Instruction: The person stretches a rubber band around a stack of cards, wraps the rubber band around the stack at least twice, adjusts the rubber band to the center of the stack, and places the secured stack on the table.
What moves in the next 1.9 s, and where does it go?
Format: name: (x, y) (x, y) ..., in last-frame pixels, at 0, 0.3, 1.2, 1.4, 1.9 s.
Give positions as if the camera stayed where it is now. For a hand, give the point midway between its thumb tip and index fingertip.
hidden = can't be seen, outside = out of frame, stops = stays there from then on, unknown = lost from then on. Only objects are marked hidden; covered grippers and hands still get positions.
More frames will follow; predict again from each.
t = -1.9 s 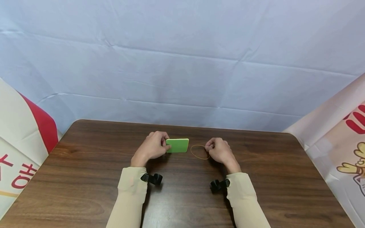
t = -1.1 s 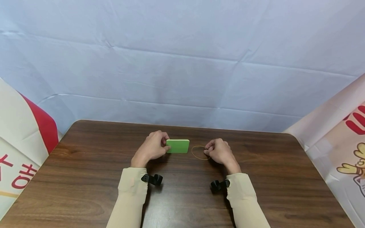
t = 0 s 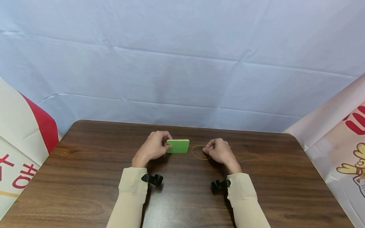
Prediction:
stack of green cards: (178, 146) (178, 146) (176, 138) (176, 135) (175, 133)
orange rubber band: (200, 153) (200, 152) (205, 141) (203, 136) (206, 134)
left hand: (176, 145) (177, 145) (176, 137) (175, 135) (174, 132)
right hand: (209, 150) (209, 148) (208, 137) (209, 132) (214, 127)

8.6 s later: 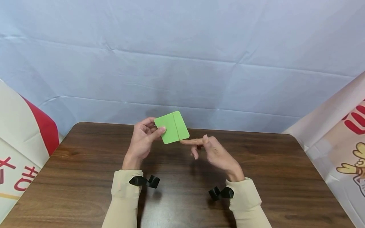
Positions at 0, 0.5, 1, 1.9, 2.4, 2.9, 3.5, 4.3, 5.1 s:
stack of green cards: (172, 127) (176, 141) (184, 155) (186, 154) (188, 155) (188, 154) (187, 152) (184, 145) (189, 144)
orange rubber band: (176, 127) (181, 143) (190, 160) (194, 157) (193, 155) (193, 153) (192, 152) (187, 146) (195, 144)
left hand: (169, 127) (174, 137) (182, 150) (183, 155) (182, 155) (182, 153) (181, 152) (181, 143) (185, 140)
right hand: (196, 140) (198, 149) (200, 160) (198, 159) (195, 156) (195, 153) (196, 151) (201, 140) (204, 135)

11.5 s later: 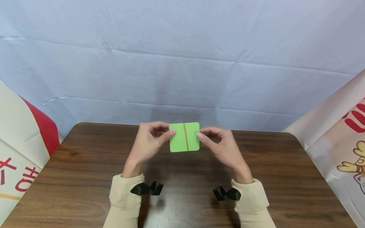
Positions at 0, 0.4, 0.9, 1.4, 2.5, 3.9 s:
stack of green cards: (185, 137) (182, 132) (187, 126) (189, 124) (192, 125) (192, 126)
orange rubber band: (186, 137) (183, 132) (189, 126) (191, 124) stops
left hand: (179, 132) (176, 127) (182, 132) (183, 135) (185, 135) (186, 136)
right hand: (202, 135) (199, 140) (203, 135) (200, 137) (196, 140) (193, 140)

